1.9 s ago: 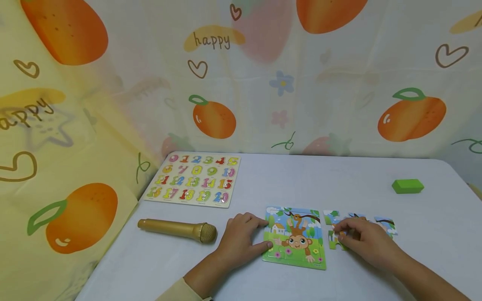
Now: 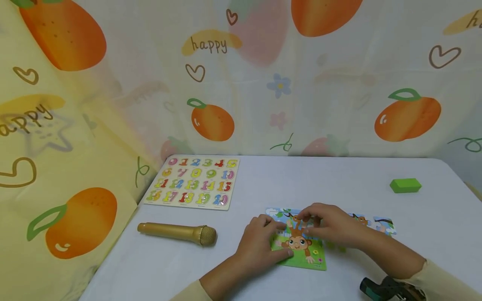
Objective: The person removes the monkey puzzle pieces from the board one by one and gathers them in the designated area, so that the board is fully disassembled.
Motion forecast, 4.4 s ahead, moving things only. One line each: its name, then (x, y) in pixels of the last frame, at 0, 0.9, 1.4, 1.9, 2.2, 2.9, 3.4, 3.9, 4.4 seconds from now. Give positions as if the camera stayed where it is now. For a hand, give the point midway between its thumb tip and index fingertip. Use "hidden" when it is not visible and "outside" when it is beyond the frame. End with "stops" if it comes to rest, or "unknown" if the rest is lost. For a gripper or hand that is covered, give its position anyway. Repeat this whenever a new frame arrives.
puzzle piece with monkey face: (295, 239) (295, 239) (295, 238) (295, 239) (295, 239) (295, 237) (295, 236) (296, 232) (297, 229)
right hand: (295, 224) (285, 232) (287, 233) (290, 233) (291, 234) (291, 232) (285, 228) (285, 224) (287, 222)

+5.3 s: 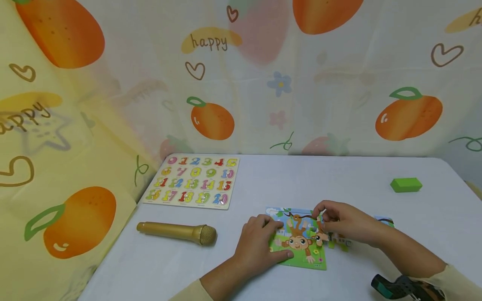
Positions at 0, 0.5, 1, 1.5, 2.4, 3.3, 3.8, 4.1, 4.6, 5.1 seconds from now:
puzzle piece with monkey face: (323, 233) (340, 240) (358, 246) (365, 248) (364, 246) (365, 251) stops
left hand: (283, 237) (283, 237) (283, 237) (284, 237) (284, 237) (284, 238) (283, 234) (286, 232) (296, 237) (296, 238)
right hand: (310, 221) (330, 228) (348, 234) (357, 236) (355, 236) (344, 231) (321, 225) (310, 224) (299, 230) (298, 235)

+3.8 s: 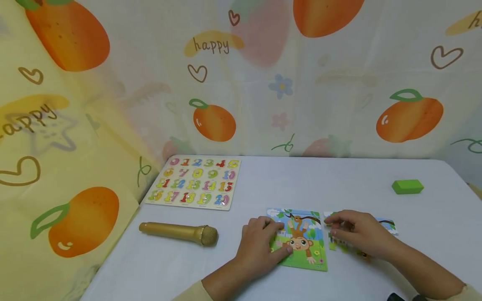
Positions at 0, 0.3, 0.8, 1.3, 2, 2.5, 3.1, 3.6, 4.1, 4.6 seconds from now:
puzzle piece with monkey ear: (314, 242) (314, 242) (314, 242) (311, 241) (311, 239) (310, 237) (318, 236) (334, 240) (362, 247) (386, 252)
left hand: (284, 235) (287, 233) (297, 238) stops
right hand: (322, 226) (311, 225) (300, 231) (299, 236) (301, 235) (300, 232) (309, 230) (327, 233) (353, 239) (377, 246)

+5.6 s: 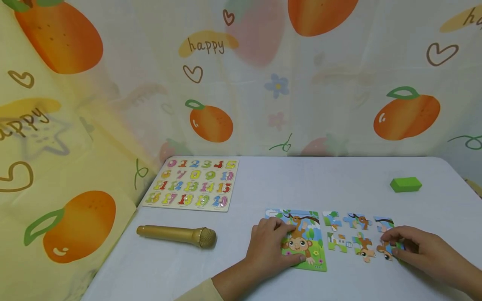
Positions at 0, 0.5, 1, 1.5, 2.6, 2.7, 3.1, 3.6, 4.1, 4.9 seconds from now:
left hand: (296, 241) (296, 240) (294, 240) (273, 240) (267, 241) (267, 241) (267, 242) stops
right hand: (381, 245) (383, 244) (366, 234) (333, 233) (270, 249) (271, 248) (274, 245) (275, 245) (277, 245) (272, 241)

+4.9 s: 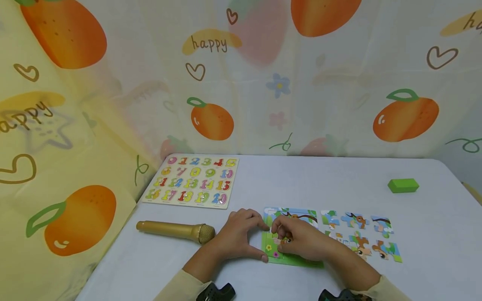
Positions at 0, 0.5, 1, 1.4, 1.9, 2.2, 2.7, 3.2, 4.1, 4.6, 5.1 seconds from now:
green puzzle piece with two flowers: (273, 247) (276, 242) (286, 236) (302, 240) (326, 251) (338, 261) (339, 268) stops
left hand: (264, 243) (264, 243) (264, 243) (264, 243) (265, 244) (265, 243) (265, 243) (265, 243) (267, 238) (281, 251) (281, 250)
right hand: (270, 238) (274, 231) (283, 227) (298, 231) (321, 240) (331, 248) (332, 257) (331, 258) (325, 249) (303, 241) (284, 241)

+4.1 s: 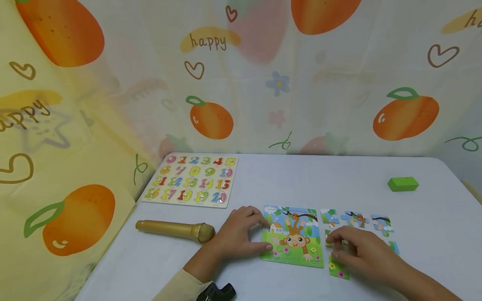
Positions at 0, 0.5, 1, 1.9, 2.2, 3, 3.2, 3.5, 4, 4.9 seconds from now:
green puzzle piece with pink flower: (292, 254) (292, 254) (292, 254) (292, 253) (292, 253) (292, 252) (292, 252) (291, 252) (291, 250) (316, 245)
left hand: (267, 237) (281, 250) stops
right hand: (325, 247) (303, 240) (284, 240) (290, 245) (290, 245) (291, 246) (291, 245) (283, 246) (281, 243) (307, 234)

